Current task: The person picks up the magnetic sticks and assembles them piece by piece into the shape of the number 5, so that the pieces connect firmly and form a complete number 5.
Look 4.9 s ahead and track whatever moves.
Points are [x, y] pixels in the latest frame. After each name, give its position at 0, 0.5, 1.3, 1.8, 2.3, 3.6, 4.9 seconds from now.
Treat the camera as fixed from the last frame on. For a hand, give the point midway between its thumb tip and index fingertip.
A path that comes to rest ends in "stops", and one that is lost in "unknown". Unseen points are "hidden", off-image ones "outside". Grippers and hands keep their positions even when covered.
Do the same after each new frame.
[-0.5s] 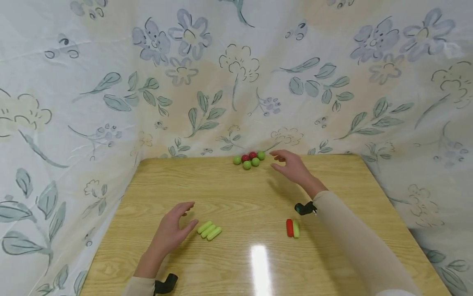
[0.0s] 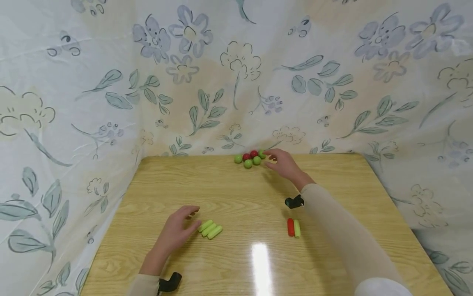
green magnetic ball: [256, 160] [256, 160] [257, 161] [259, 166] [259, 173] stops
light green magnetic stick: [205, 225] [205, 225] [205, 225] [205, 225] [205, 225] [203, 219] [230, 179]
left hand: [201, 217] [203, 220] [204, 221] [203, 221] [204, 222] [206, 222] [231, 180]
right hand: [266, 158] [261, 160] [259, 163] [260, 166] [260, 172] [263, 176] [261, 176]

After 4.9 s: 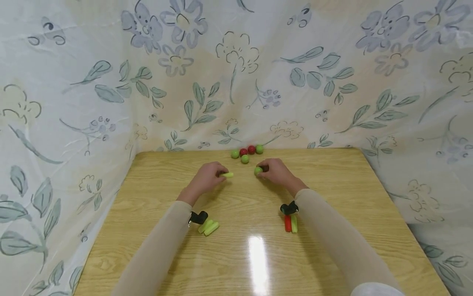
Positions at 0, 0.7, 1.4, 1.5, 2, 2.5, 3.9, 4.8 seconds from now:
light green magnetic stick: [227, 175] [240, 172] [245, 171] stops
green magnetic ball: [245, 159] [245, 159] [245, 159] [245, 159] [245, 159] [245, 159] [238, 166] [236, 171]
left hand: [228, 177] [242, 173] [246, 171] [247, 171] [249, 172] [248, 172] [240, 164] [239, 171]

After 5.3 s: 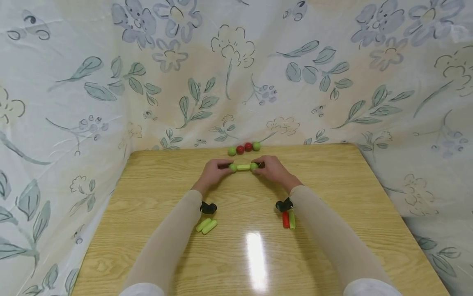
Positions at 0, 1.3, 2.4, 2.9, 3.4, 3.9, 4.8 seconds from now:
red magnetic stick: [286, 220] [286, 220] [286, 220] [285, 218] [276, 206] [255, 193] [241, 182]
right hand: [254, 167] [277, 175] [286, 218] [284, 220] [276, 208] [256, 196] [240, 183]

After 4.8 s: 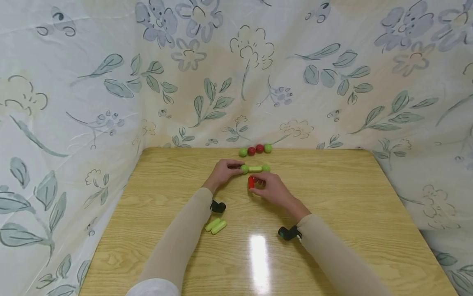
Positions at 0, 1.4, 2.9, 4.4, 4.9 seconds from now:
red magnetic stick: [251, 183] [244, 178] stops
right hand: [251, 184] [244, 179] [245, 179] [245, 179] [249, 172]

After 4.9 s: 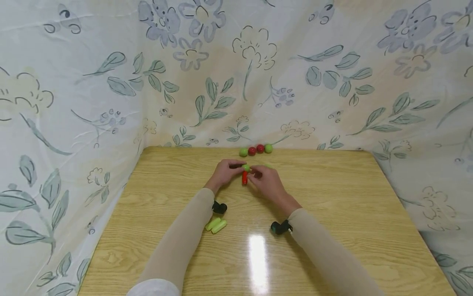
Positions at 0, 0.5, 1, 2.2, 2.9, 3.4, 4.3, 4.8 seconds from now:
green magnetic ball: [268, 148] [268, 148] [268, 148] [269, 149] [272, 155] [272, 154] [267, 163] [263, 169]
right hand: [250, 172] [257, 162] [269, 152] [271, 150] [273, 154] [273, 154] [269, 162] [265, 170]

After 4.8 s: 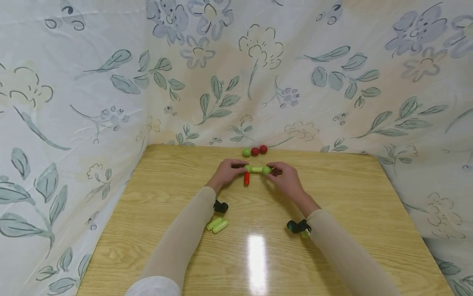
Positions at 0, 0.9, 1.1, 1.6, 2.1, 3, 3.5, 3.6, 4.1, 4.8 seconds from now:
green magnetic ball: [266, 170] [258, 182] [256, 184] [252, 189] [248, 190] stops
left hand: [249, 167] [250, 167] [250, 167] [250, 167] [249, 167] [249, 167] [250, 167] [250, 167] [250, 166] [238, 170]
right hand: [268, 171] [259, 183] [258, 185] [253, 190] [249, 190] [247, 191] [246, 191] [246, 191] [247, 191] [277, 184]

